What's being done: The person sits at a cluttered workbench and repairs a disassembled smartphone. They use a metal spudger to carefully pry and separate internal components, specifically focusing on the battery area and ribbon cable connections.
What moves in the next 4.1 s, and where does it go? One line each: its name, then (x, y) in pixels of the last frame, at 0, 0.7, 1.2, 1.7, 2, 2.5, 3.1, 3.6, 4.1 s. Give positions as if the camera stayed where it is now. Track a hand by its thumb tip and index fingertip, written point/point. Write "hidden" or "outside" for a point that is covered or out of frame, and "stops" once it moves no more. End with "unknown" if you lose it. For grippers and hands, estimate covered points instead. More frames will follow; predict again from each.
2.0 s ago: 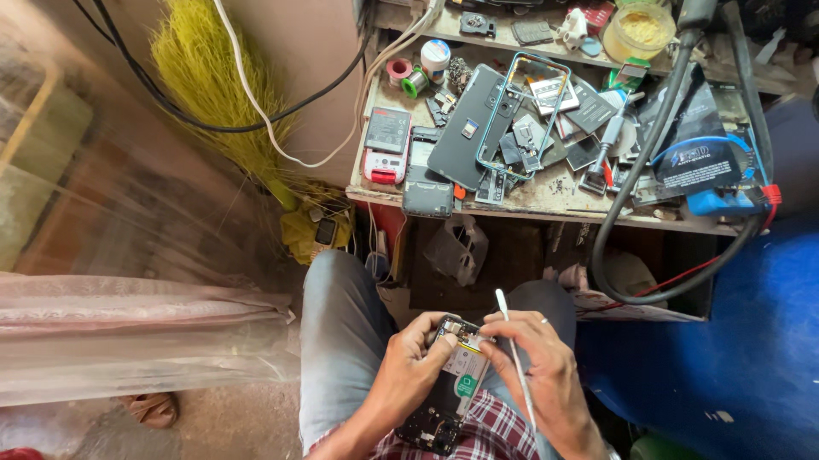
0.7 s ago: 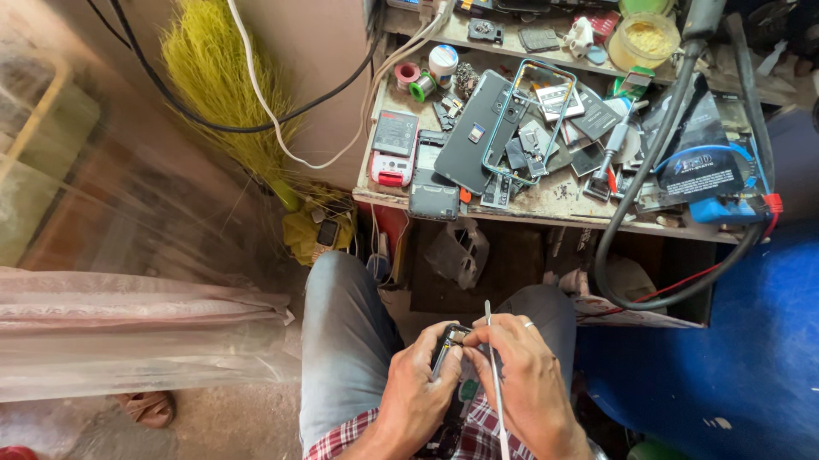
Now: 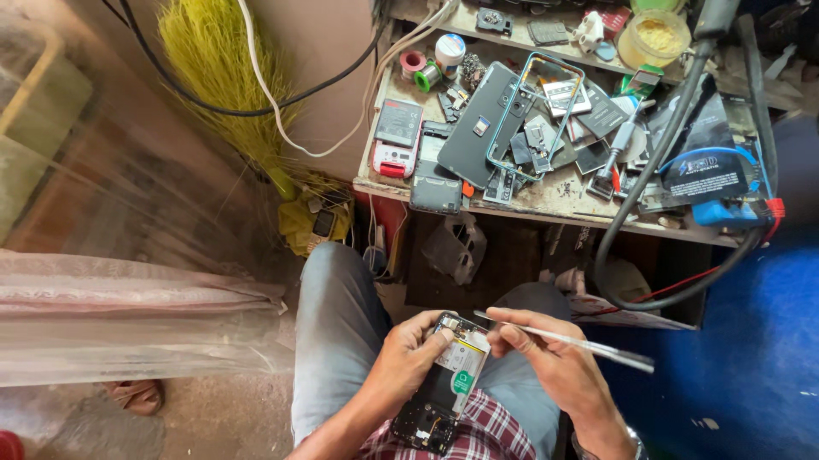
metal spudger: (564, 340) (540, 310) (530, 288) (529, 291) (552, 296) (476, 333) (529, 279) (552, 309) (550, 308)
left hand: (451, 332)/(460, 322) (453, 337)/(458, 323) (457, 341)/(465, 324) (459, 343)/(467, 327) (457, 338)/(463, 325) (455, 336)/(460, 334) (458, 341)/(461, 323) (459, 349)/(466, 330) (460, 352)/(471, 331)
right hand: (506, 336)/(494, 314) (484, 331)/(481, 318) (496, 316)/(489, 313) (500, 314)/(493, 314) (518, 318)/(508, 315) (481, 347)/(483, 321) (512, 302)/(485, 309) (505, 325)/(500, 318) (505, 325)/(500, 319)

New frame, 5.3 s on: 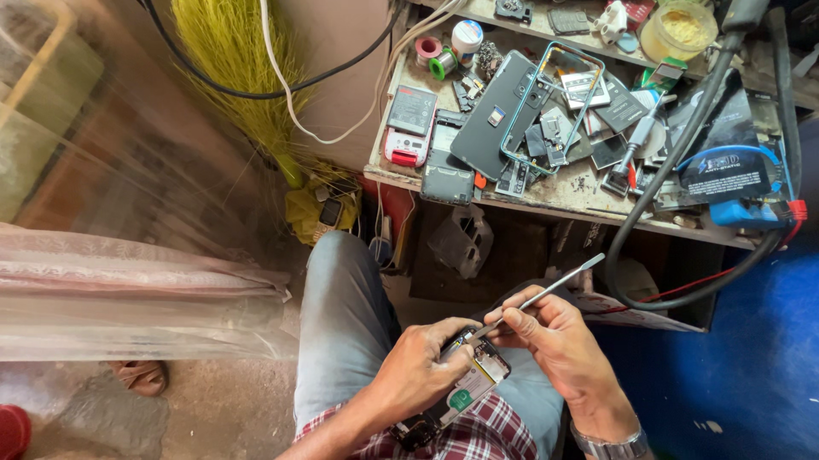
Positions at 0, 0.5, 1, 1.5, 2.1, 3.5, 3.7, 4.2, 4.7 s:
metal spudger: (534, 299) (532, 301) (545, 301) (539, 301) (553, 307) (550, 312) (543, 312) (548, 314) (470, 332)
left hand: (470, 349)/(477, 334) (471, 352)/(479, 340) (470, 352)/(473, 318) (471, 357)/(475, 325) (469, 356)/(475, 322) (469, 360)/(474, 327) (470, 361)/(475, 328) (470, 356)/(474, 322) (459, 347)/(457, 309)
right hand: (512, 312)/(505, 310) (513, 315)/(506, 312) (511, 319)/(506, 314) (509, 320)/(505, 320) (515, 324)/(508, 321) (513, 332)/(507, 330) (509, 331)/(505, 331) (521, 324)/(514, 325) (472, 348)/(477, 335)

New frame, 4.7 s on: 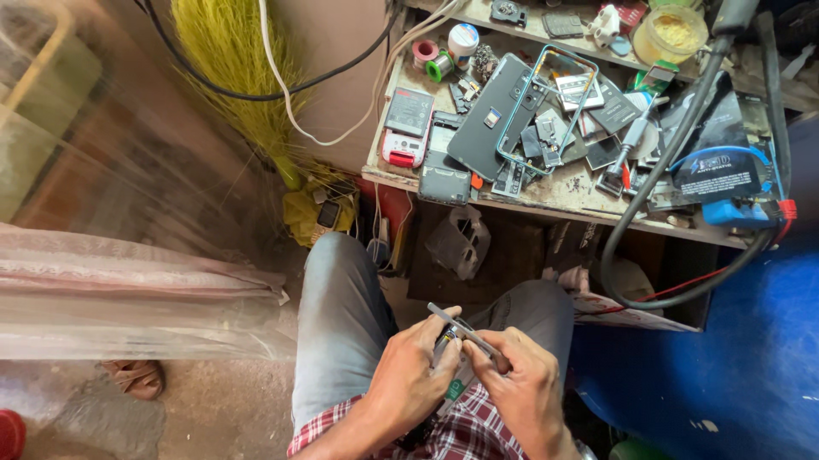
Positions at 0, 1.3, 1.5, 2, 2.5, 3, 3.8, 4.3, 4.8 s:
opened smartphone with exposed battery: (448, 382) (458, 362) (459, 363) (447, 377) (447, 380) (454, 369) (448, 379) (440, 382) (438, 381)
metal spudger: (467, 332) (470, 306) (468, 294) (481, 294) (448, 316) (461, 299) (463, 296) (530, 294) (510, 291)
left hand: (456, 347)/(453, 309) (459, 353)/(457, 308) (459, 353)/(455, 310) (452, 340)/(450, 310) (444, 338)/(447, 308) (452, 343)/(454, 308) (459, 348)/(455, 309) (456, 343)/(451, 328) (450, 334)/(441, 320)
right hand: (468, 348)/(474, 334) (466, 332)/(463, 335) (467, 332)/(463, 335) (479, 330)/(473, 328) (457, 343)/(468, 336) (468, 334)/(467, 334) (470, 328)/(465, 332) (529, 302)/(503, 322) (502, 319)/(486, 324)

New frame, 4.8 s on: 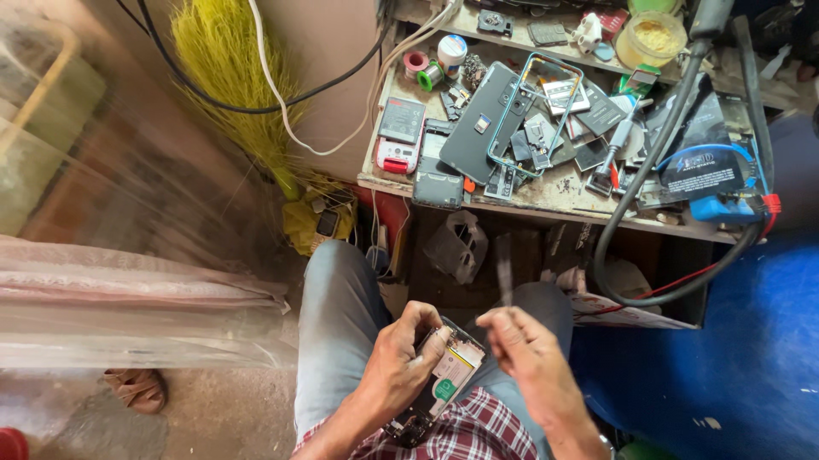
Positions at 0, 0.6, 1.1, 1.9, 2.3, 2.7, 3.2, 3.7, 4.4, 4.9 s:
opened smartphone with exposed battery: (435, 381) (434, 380) (427, 384) (422, 388) (421, 390) (420, 385) (423, 381) (423, 383) (419, 386) (417, 387)
metal spudger: (505, 291) (469, 302) (455, 301) (509, 294) (493, 294) (514, 292) (535, 333) (480, 325) (438, 369) (440, 372)
left hand: (446, 335)/(437, 321) (441, 338)/(441, 320) (423, 327)/(424, 320) (422, 318)/(420, 323) (423, 320)/(420, 325) (428, 328)/(415, 323) (413, 324)/(428, 317) (413, 326)/(429, 318) (430, 333)/(426, 319) (424, 334)/(419, 323)
right hand: (497, 319)/(482, 325) (467, 334)/(463, 328) (457, 334)/(454, 327) (475, 308)/(467, 309) (462, 311)/(455, 314) (492, 298)/(476, 303) (487, 331)/(483, 324) (477, 333)/(472, 321) (440, 348)/(450, 322) (444, 348)/(450, 322)

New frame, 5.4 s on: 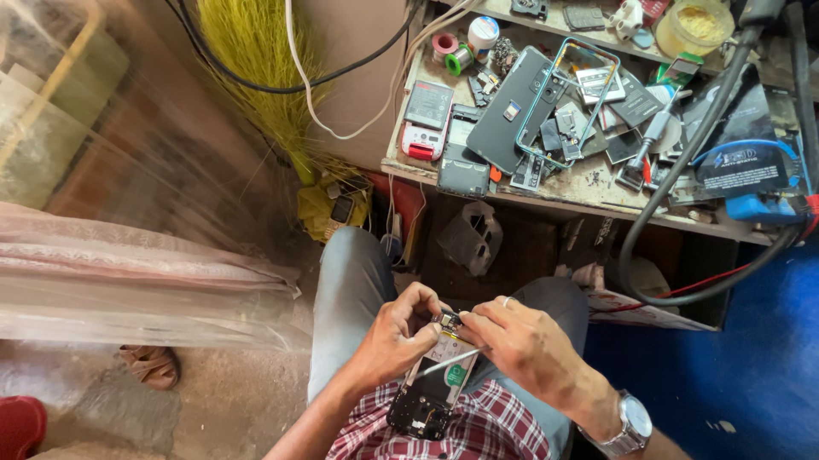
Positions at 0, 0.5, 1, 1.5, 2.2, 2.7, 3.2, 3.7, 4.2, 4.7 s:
metal spudger: (461, 356) (455, 364) (574, 326) (553, 352) (527, 303) (519, 294) (516, 290) (555, 334) (543, 344) (547, 346)
right hand: (470, 344)/(468, 316) (469, 335)/(470, 316) (550, 305)/(512, 324) (492, 347)/(493, 335) (474, 324)/(470, 311) (474, 322)/(469, 312) (480, 323)/(474, 318) (490, 342)/(489, 329) stops

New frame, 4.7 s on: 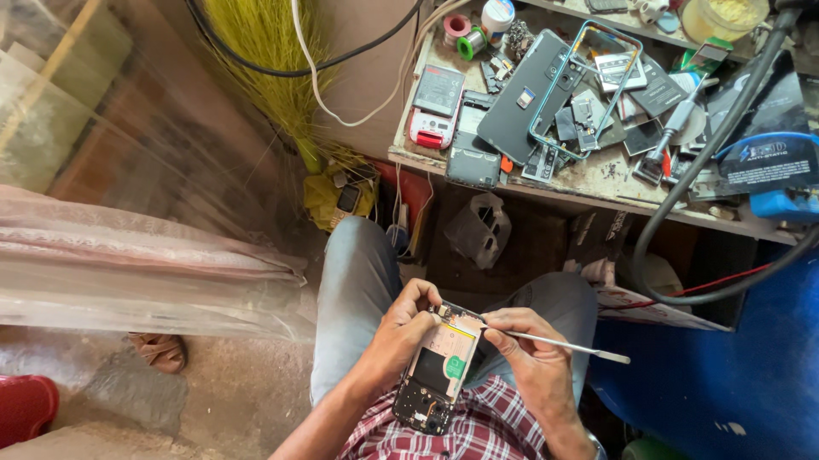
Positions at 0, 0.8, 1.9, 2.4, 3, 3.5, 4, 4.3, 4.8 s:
metal spudger: (553, 341) (553, 350) (499, 316) (458, 364) (456, 365) (454, 366) (455, 367) (459, 364) (482, 333)
small black phone component: hidden hidden hidden (450, 315) (452, 316) (451, 317) (447, 313) (451, 312) (463, 299)
right hand: (490, 336)/(490, 323) (489, 338)/(491, 327) (491, 317)/(483, 295) (466, 330)/(466, 310) (468, 333)/(473, 319) (477, 330)/(474, 314) (471, 332)/(469, 307) (473, 328)/(472, 305) (478, 303)/(489, 299)

